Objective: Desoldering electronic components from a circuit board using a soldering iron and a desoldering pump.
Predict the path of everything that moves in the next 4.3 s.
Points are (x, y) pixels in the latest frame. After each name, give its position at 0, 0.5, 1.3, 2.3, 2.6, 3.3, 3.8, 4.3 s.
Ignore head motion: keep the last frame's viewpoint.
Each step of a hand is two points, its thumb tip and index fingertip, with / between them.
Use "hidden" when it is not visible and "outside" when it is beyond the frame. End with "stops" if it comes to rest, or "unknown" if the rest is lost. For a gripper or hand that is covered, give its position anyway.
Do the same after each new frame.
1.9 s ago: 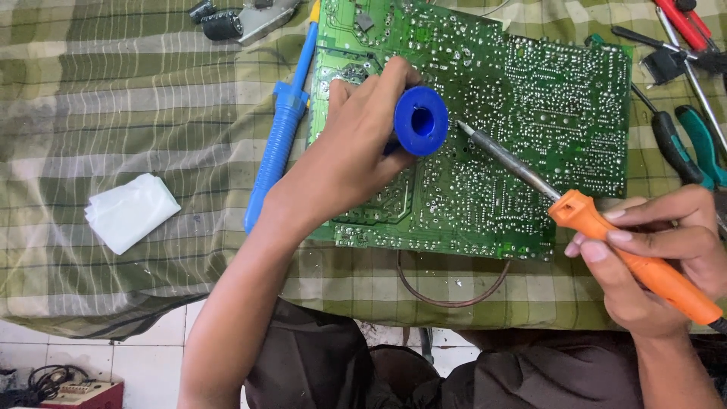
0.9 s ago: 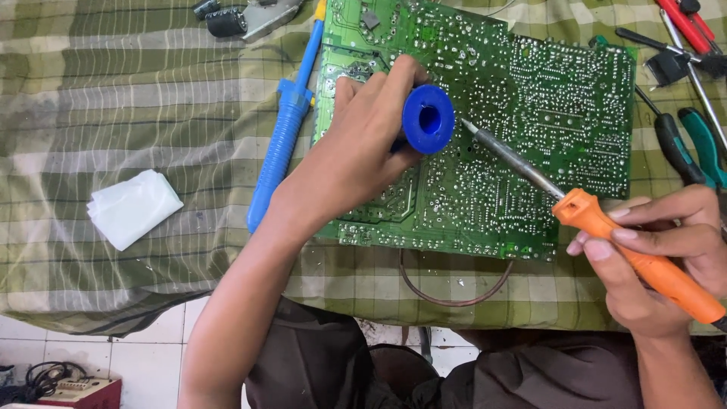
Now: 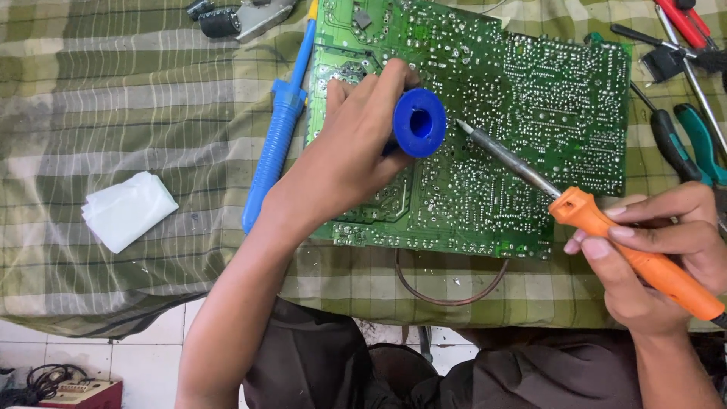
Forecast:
right hand: (593, 236)/(621, 239) (591, 236)/(622, 241) (590, 237)/(618, 240) (589, 240)/(617, 246) (587, 238)/(617, 244) (583, 241)/(610, 246) stops

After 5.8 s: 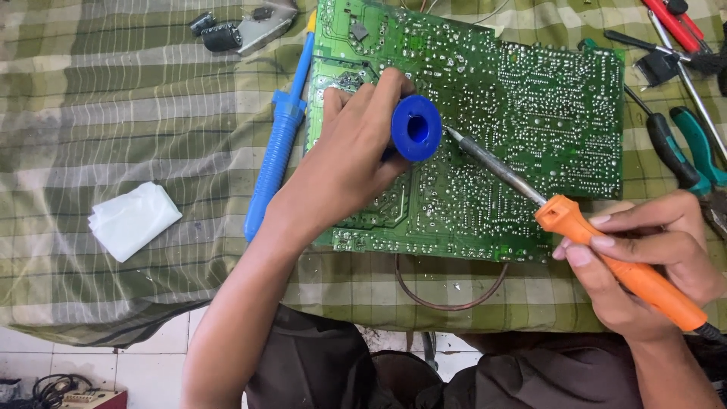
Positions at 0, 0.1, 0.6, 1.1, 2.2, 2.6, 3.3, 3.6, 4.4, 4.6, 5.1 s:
orange-handled soldering iron: (569, 222) (571, 221) (569, 220) (572, 220) (571, 219) (572, 220) (571, 221) (571, 221) (571, 227) (585, 228) outside
blue solder wire spool: (415, 128) (416, 127) (416, 127) (417, 129) (419, 120) (419, 119) (420, 119) (421, 120) (225, 94) (212, 82) (235, 126)
left hand: (423, 150)/(410, 118) (424, 151)/(410, 120) (417, 152)/(410, 116) (420, 152)/(412, 115) (411, 147)/(415, 117) (428, 144)/(416, 115) (427, 145)/(418, 113) (423, 144)/(414, 114) (288, 81)/(233, 66) (252, 81)/(207, 67) (276, 136)/(247, 109)
right hand: (575, 244)/(602, 249) (576, 245)/(605, 249) (574, 243)/(601, 249) (577, 244)/(603, 247) (572, 243)/(602, 245) (571, 243)/(602, 246) (567, 243)/(603, 245) (572, 243)/(602, 248) (574, 250)/(604, 253) (591, 250)/(621, 256) outside

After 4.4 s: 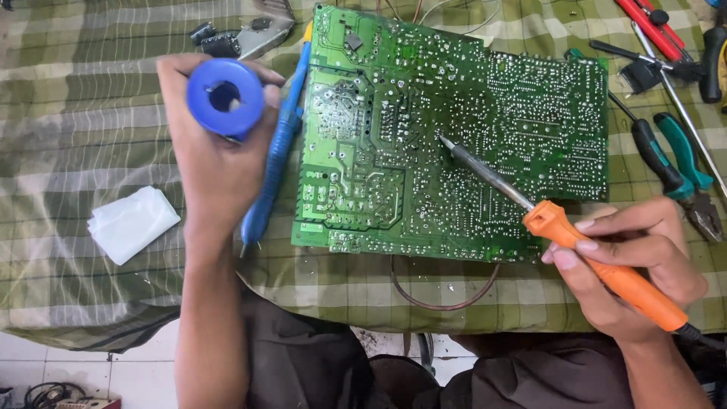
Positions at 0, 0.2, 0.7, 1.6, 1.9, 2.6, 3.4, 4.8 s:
orange-handled soldering iron: (557, 227) (570, 228) (713, 198) outside outside (584, 315) (560, 224) (538, 239)
blue solder wire spool: (225, 100) (213, 88) (233, 128) (221, 127) stops
blue desoldering pump with yellow cap: (282, 136) (282, 136) (282, 136) (261, 202) (424, 385) (445, 389) (327, 10) (341, 45)
left hand: (285, 87)/(233, 73) (250, 88)/(208, 74) (273, 141)/(246, 115) (261, 276)/(210, 256) (357, 365)/(376, 380) (420, 364)/(423, 377) outside/(359, 15) outside/(366, 42)
right hand: (560, 249)/(587, 252) (576, 249)/(603, 254) outside outside outside outside/(583, 395) (587, 257)/(600, 247) (558, 271)/(569, 265)

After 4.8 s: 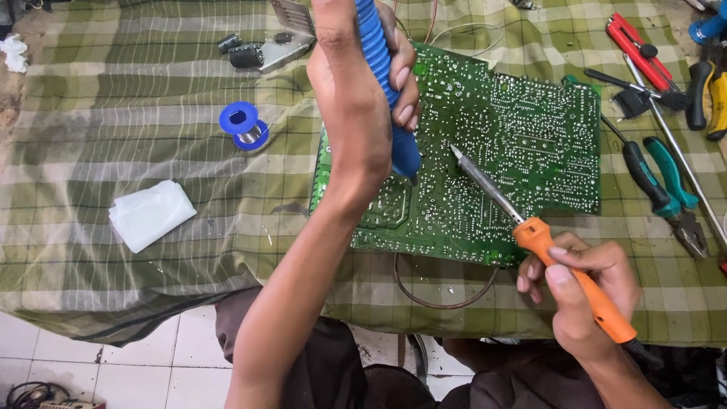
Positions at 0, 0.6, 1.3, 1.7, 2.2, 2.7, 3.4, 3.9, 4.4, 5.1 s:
orange-handled soldering iron: (536, 237) (537, 236) (534, 241) (541, 239) (548, 237) (548, 236) (551, 242) outside (689, 320) (719, 118)
blue desoldering pump with yellow cap: (376, 51) (376, 63) (382, 70) (395, 70) (475, 37) (470, 29) (438, 33) (505, 138) (430, 390) (467, 239)
left hand: (338, 9)/(397, 50) (336, 17)/(396, 57) (334, 25)/(397, 65) (352, 27)/(407, 63) outside/(473, 40) outside/(464, 33) outside/(459, 37) (485, 199)/(461, 177) (397, 355)/(395, 374) (428, 262)/(414, 239)
right hand: (554, 267)/(564, 262) (555, 265)/(568, 260) (552, 269)/(562, 264) (563, 267)/(571, 263) (570, 265)/(575, 264) (570, 265)/(576, 264) (572, 270)/(578, 266) outside outside/(707, 387) (726, 266)/(699, 212)

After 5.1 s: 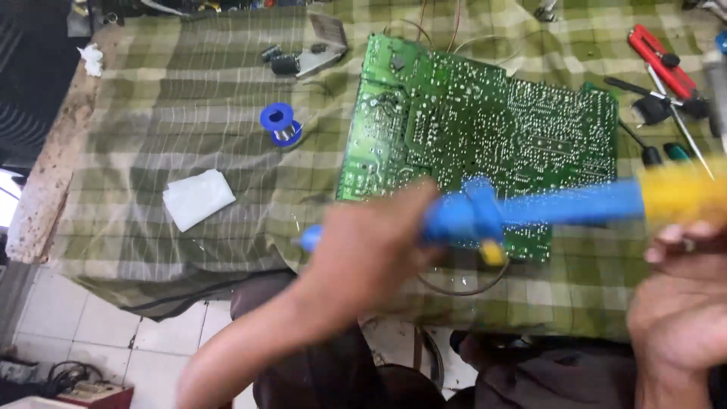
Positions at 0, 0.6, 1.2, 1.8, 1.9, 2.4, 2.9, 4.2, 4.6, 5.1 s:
orange-handled soldering iron: (720, 114) (555, 210) (547, 216) (525, 223) (527, 222) (527, 224) (535, 224) (718, 234) outside (585, 310)
blue desoldering pump with yellow cap: (477, 214) (248, 95) (256, 90) (261, 96) (259, 96) (292, 44) (433, 20) (544, 52) (475, 345) (451, 372)
left hand: (442, 235)/(430, 211) (202, 104)/(285, 116) (212, 98)/(290, 109) (218, 105)/(293, 111) (217, 105)/(292, 109) (251, 52)/(334, 61) outside/(448, 33) (585, 110)/(537, 69) (458, 322)/(437, 314) (491, 351)/(468, 374)
right hand: outside/(707, 204) (584, 238)/(595, 226) (573, 245)/(581, 233) (535, 261)/(539, 247) (536, 260)/(542, 246) (535, 258)/(538, 248) (546, 256)/(546, 249) outside outside (612, 400)/(602, 367)

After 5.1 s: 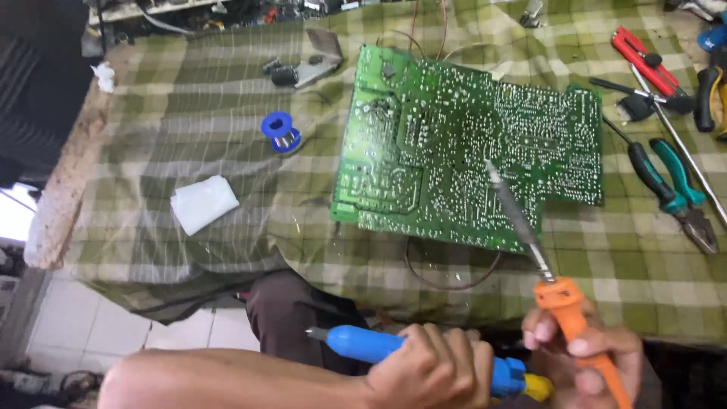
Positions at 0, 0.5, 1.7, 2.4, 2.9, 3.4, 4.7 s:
orange-handled soldering iron: (561, 299) (721, 171) (533, 212) (523, 217) (527, 221) (531, 221) (652, 242)
blue desoldering pump with yellow cap: (437, 361) (458, 112) (328, 54) (358, 54) (435, 58) (436, 56) (444, 316)
left hand: (474, 339)/(453, 363) (470, 168)/(459, 158) (280, 30)/(344, 45) (323, 33)/(372, 50) (413, 10)/(438, 49) (417, 23)/(437, 48) (416, 292)/(418, 297)
right hand: (588, 382)/(579, 351) outside/(709, 215) (560, 238)/(567, 229) (542, 244)/(546, 240) (547, 247)/(551, 245) (552, 249)/(555, 245) (714, 331)/(677, 283)

